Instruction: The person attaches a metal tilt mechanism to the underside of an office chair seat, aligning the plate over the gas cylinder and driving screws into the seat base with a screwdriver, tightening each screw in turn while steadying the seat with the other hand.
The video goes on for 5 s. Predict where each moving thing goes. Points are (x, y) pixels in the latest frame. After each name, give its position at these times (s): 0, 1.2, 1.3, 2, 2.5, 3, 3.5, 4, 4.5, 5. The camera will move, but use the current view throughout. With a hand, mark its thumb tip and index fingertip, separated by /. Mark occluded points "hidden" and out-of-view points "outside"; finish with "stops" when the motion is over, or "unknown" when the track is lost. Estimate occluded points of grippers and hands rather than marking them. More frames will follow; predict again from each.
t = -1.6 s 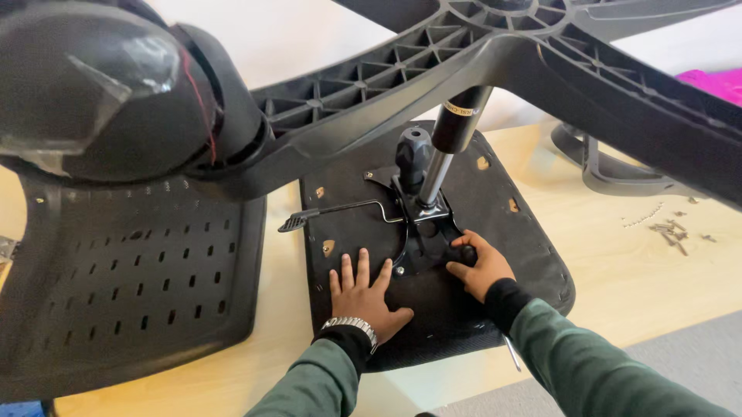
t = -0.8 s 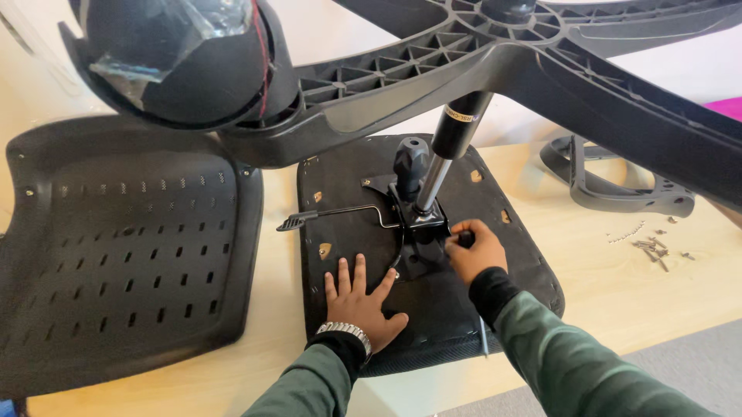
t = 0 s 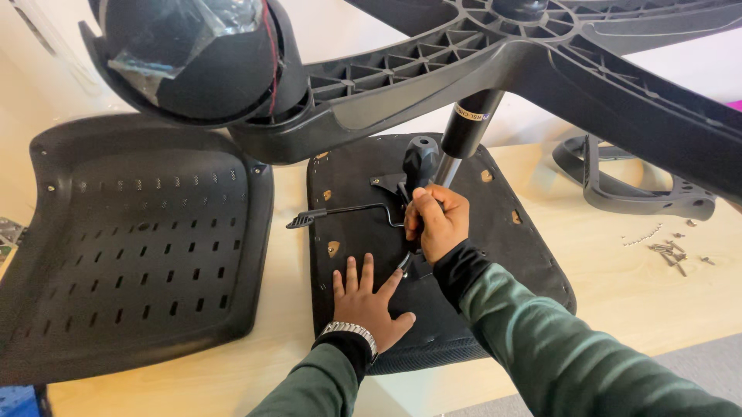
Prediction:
black-handled screwdriver: (414, 241) (410, 242) (409, 245) (398, 254) (402, 244) (400, 244) (417, 240) (404, 250) (411, 248) (421, 245)
right hand: (420, 191)/(417, 218) (397, 202)/(395, 229) (393, 213)/(396, 239) (363, 226)/(377, 248) (378, 213)/(391, 234) (388, 207)/(391, 232) (414, 193)/(420, 214) (395, 209)/(393, 234) (413, 205)/(407, 230) (433, 197)/(428, 219)

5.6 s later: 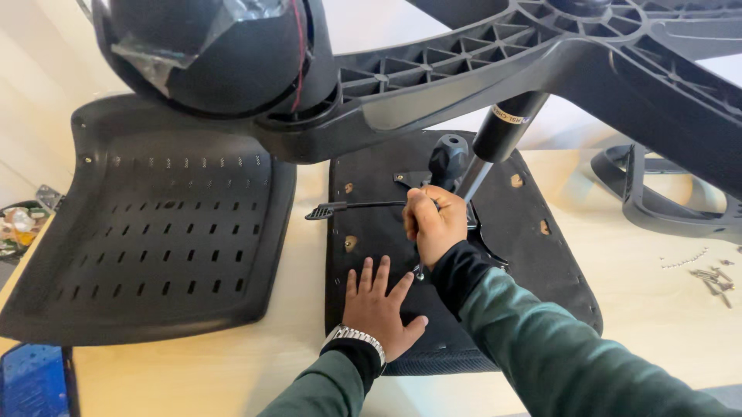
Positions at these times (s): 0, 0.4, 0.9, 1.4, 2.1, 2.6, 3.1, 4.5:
black-handled screwdriver: (421, 250) (476, 236) (554, 236) (550, 236) (553, 239) (553, 236) (555, 235) (560, 244)
right hand: (416, 192)/(410, 219) (503, 187)/(489, 208) (598, 189)/(586, 207) (592, 188)/(580, 208) (600, 193)/(590, 207) (599, 189)/(588, 202) (598, 189)/(593, 199) (618, 199)/(597, 213)

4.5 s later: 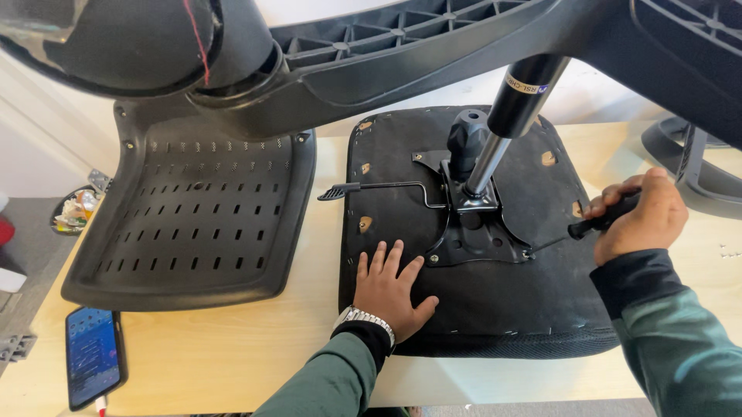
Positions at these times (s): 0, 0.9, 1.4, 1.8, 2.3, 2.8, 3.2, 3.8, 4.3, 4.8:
black-handled screwdriver: (587, 226) (589, 227) (587, 226) (577, 217) (553, 203) (566, 205) stops
right hand: (657, 173)/(630, 190) (664, 180)/(638, 196) (661, 180)/(631, 197) (626, 191)/(636, 173) (541, 195)/(568, 155) (564, 185)/(590, 153) (591, 193)/(608, 144) (576, 186)/(605, 150) (572, 185)/(599, 157) (562, 187)/(613, 153)

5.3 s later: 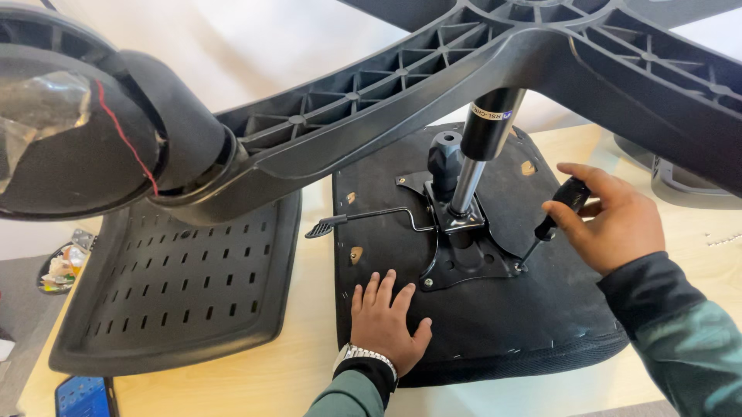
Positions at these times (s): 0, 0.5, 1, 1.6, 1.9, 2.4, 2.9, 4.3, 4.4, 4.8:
black-handled screwdriver: (551, 222) (562, 223) (563, 225) (553, 223) (554, 217) (541, 223) (544, 217) (542, 217) (541, 217) (530, 216)
right hand: (549, 210)/(566, 169) (575, 208)/(593, 166) (569, 209)/(589, 172) (557, 203)/(579, 164) (569, 208)/(584, 158) (530, 203)/(565, 170) (541, 211)/(558, 166) (539, 208)/(561, 156) (540, 208)/(556, 152) (525, 209)/(540, 151)

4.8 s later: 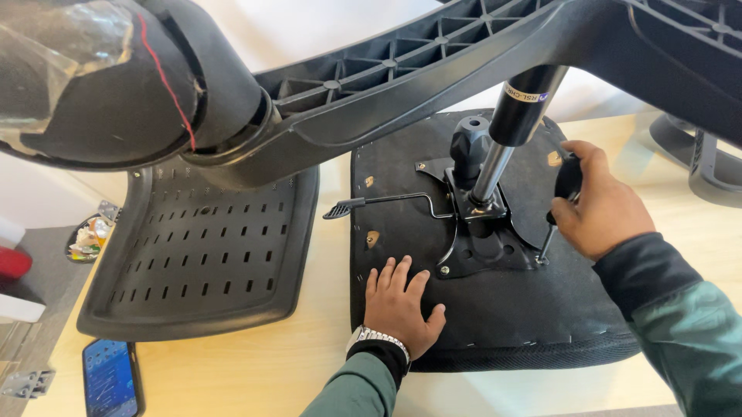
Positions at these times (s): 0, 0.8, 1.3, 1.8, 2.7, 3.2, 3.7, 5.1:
right hand: (553, 200)/(574, 141) (561, 206)/(586, 152) (553, 203)/(587, 159) (556, 207)/(583, 156) (571, 218)/(586, 165) (558, 215)/(578, 161) (569, 216)/(588, 159) (569, 202)/(604, 142)

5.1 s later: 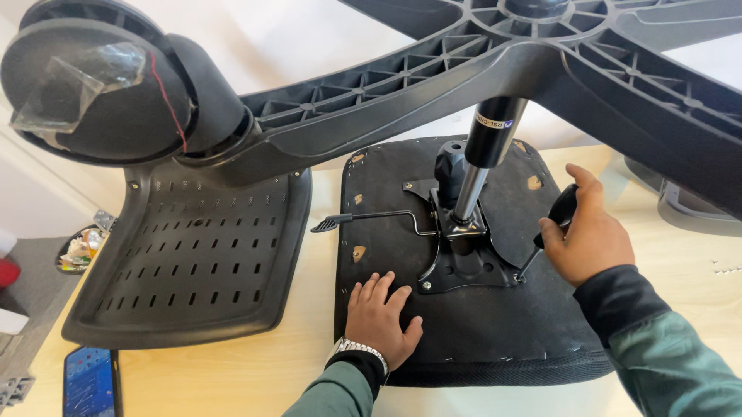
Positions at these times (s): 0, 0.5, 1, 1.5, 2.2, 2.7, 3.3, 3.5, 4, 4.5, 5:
black-handled screwdriver: (548, 229) (555, 232) (557, 220) (483, 300) (469, 298) (464, 296) (448, 298) (444, 299) (438, 294) stops
left hand: (416, 320)/(404, 287) (414, 320)/(407, 283) (414, 319)/(404, 286) (412, 318)/(402, 287) (425, 320)/(403, 298) (414, 319)/(408, 312) (403, 322)/(404, 313) (412, 318)/(408, 313) (412, 316)/(406, 316) stops
right hand: (547, 224)/(578, 169) (545, 226)/(587, 176) (542, 218)/(614, 162) (488, 269)/(492, 274) (488, 275)/(502, 264) (493, 277)/(502, 269) (473, 287)/(482, 278) (467, 290)/(476, 274) (563, 259)/(588, 246) (537, 270)/(552, 250) (491, 285)/(516, 261)

